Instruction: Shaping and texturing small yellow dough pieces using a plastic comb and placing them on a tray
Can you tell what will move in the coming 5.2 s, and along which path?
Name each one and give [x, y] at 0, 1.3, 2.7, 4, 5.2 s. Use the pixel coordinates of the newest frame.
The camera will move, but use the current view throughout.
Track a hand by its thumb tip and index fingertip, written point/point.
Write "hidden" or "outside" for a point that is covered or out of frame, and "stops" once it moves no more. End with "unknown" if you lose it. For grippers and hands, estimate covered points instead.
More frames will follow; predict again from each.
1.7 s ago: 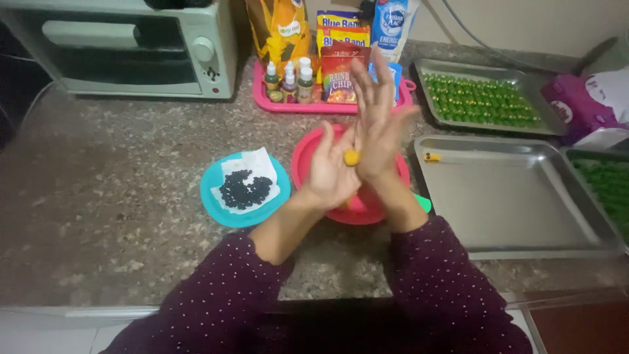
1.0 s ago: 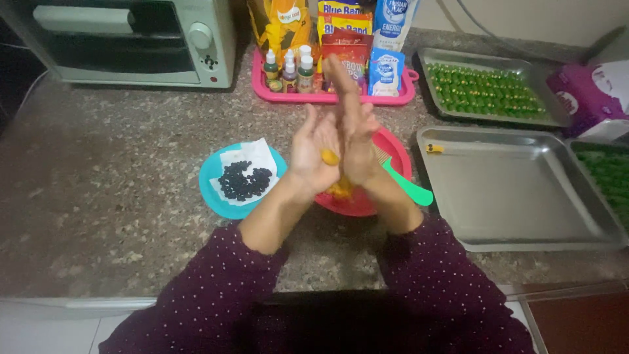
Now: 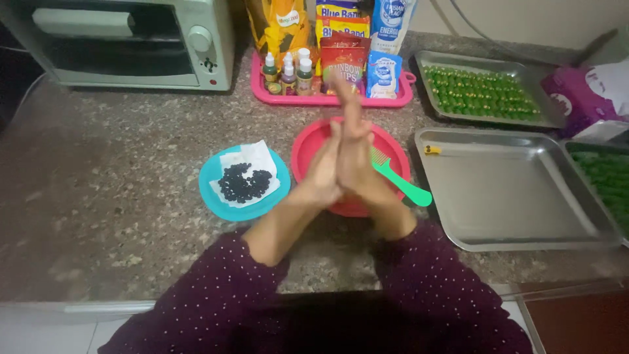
yellow dough piece: hidden [334, 160] [322, 145] [357, 118] [347, 133]
green plastic comb: [387, 172] [387, 172] [387, 172] [387, 172] [353, 138]
left hand: [320, 125]/[336, 101] [302, 118]/[353, 112] [321, 114]/[331, 98] [334, 119]/[316, 93] [339, 120]/[340, 111]
right hand: [360, 131]/[330, 73] [353, 119]/[347, 64] [341, 121]/[331, 108] [357, 124]/[362, 116] [352, 108]/[343, 88]

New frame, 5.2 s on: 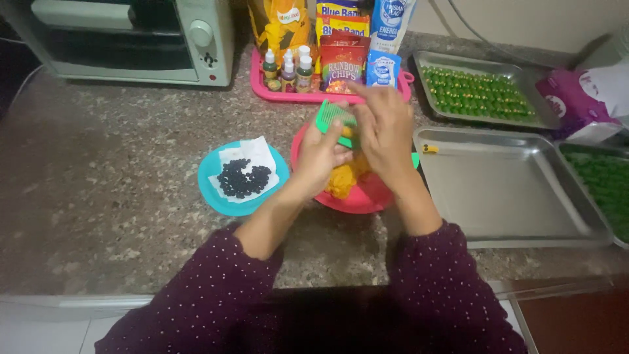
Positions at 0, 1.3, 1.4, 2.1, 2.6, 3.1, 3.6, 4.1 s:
yellow dough piece: [348, 131] [345, 124] [349, 127] [362, 122] [296, 137] [259, 148] [210, 150] [217, 157]
green plastic comb: [356, 136] [355, 147] [353, 147] [369, 165] stops
left hand: [340, 119]/[340, 110] [334, 121]/[337, 113] [333, 122]/[335, 112] [320, 108]/[312, 83] [290, 105]/[315, 90] [238, 105]/[285, 102] [199, 124]/[221, 102] [204, 128]/[224, 104]
right hand: [354, 106]/[345, 87] [361, 115]/[359, 103] [349, 134]/[350, 116] [363, 131]/[366, 123] [295, 159]/[295, 130] [260, 166]/[250, 133] [261, 173]/[267, 169] [258, 185]/[262, 178]

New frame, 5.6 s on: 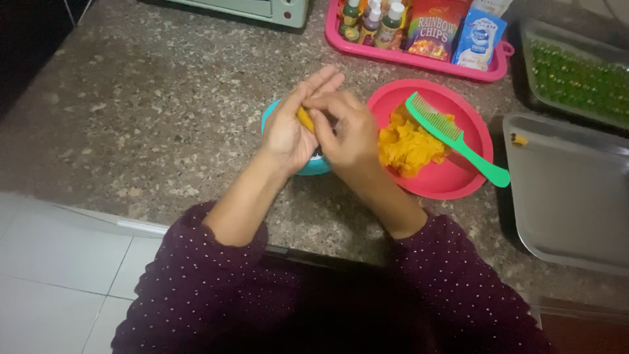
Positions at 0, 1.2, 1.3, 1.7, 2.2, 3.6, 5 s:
yellow dough piece: [306, 119] [281, 104] [280, 104] [292, 111] [301, 116] [308, 122] [519, 154]
left hand: [304, 84]/[328, 68] [268, 71]/[293, 45] [269, 73]/[291, 45] [287, 80]/[304, 52] [301, 90]/[316, 62] [286, 92]/[323, 63] [276, 85]/[315, 64]
right hand: [310, 111]/[303, 104] [312, 149]/[316, 140] [314, 149]/[318, 143] [313, 123]/[317, 121] [311, 121]/[311, 120] [302, 127]/[303, 110] [520, 155]/[518, 148]

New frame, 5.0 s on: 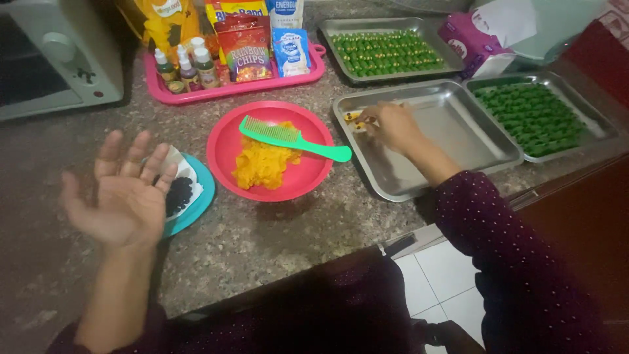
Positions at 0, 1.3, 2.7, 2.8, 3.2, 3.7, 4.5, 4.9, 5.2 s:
yellow dough piece: hidden hidden [264, 136] [261, 137] [261, 141] [232, 155] [209, 139] [229, 150] [231, 142]
left hand: [70, 175]/[118, 135] [272, 223]/[274, 202] [246, 188]/[243, 169] [235, 156]/[223, 124] [220, 98]/[231, 76] [214, 110]/[233, 94] [175, 106]/[195, 86] [194, 111]/[223, 89] [187, 104]/[228, 83]
right hand: [365, 127]/[361, 122] [262, 182]/[268, 172] [267, 140]/[257, 139] [271, 139]/[254, 134] [264, 144]/[252, 135] [231, 158]/[224, 149] [245, 160]/[253, 154] [217, 147]/[215, 138] [230, 126]/[219, 110]

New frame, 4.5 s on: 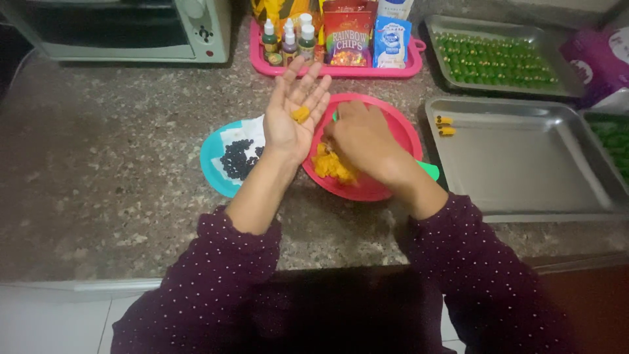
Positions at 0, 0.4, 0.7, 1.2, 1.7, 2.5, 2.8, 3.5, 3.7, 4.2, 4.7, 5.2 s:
yellow dough piece: [300, 114] [316, 129] [320, 121] [325, 128] [333, 136] [331, 137] [330, 137] [330, 142] [332, 146] [338, 156] [329, 180] [314, 175]
left hand: [280, 76]/[301, 60] [293, 84]/[324, 68] [291, 77]/[332, 63] [289, 68]/[331, 48] [313, 77]/[348, 63] [307, 92]/[338, 88] [322, 87]/[358, 86] [313, 97]/[354, 88] [321, 102]/[349, 83] [337, 122]/[352, 100] [325, 151]/[341, 132] [292, 139]/[325, 117]
right hand: [326, 142]/[334, 138] [310, 123]/[310, 114] [336, 106]/[325, 88] [309, 144]/[281, 53] [369, 109]/[328, 26] [319, 102]/[349, 63] [359, 124]/[330, 53] [345, 96]/[336, 37] [313, 100]/[316, 46] [379, 112]/[349, 44] [340, 149]/[313, 70] [332, 147]/[327, 109]

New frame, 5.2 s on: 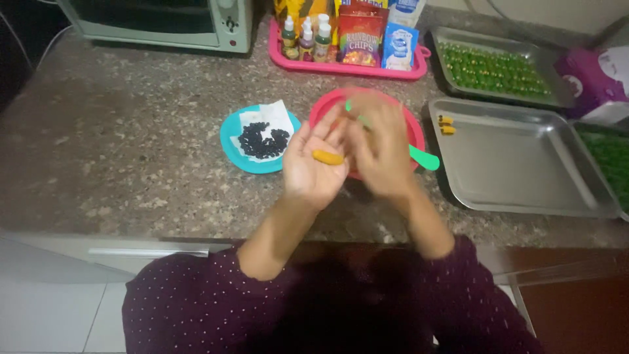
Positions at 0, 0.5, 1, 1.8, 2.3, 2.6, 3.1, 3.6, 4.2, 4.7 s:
yellow dough piece: [327, 157] [395, 122] [399, 124] [343, 140] [349, 146] [355, 145] [350, 138] [346, 134] [363, 113] [325, 110]
green plastic comb: [393, 139] [393, 139] [390, 135] [357, 144] [364, 149] [368, 151] [349, 147] [361, 152] [373, 142] [395, 144]
left hand: [310, 122]/[341, 105] [299, 115]/[310, 95] [323, 126]/[315, 106] [329, 131]/[341, 127] [334, 134]/[342, 121] [342, 136]/[348, 125] [332, 142]/[347, 149] [331, 137]/[336, 125] [344, 136]/[340, 120] [277, 108]/[286, 83]
right hand: [349, 126]/[346, 92] [390, 132]/[396, 122] [396, 128]/[403, 125] [352, 140]/[343, 108] [419, 106]/[358, 67] [390, 96]/[353, 59] [344, 86]/[343, 51] [367, 106]/[358, 94] [369, 124]/[371, 113] [328, 120]/[331, 110]

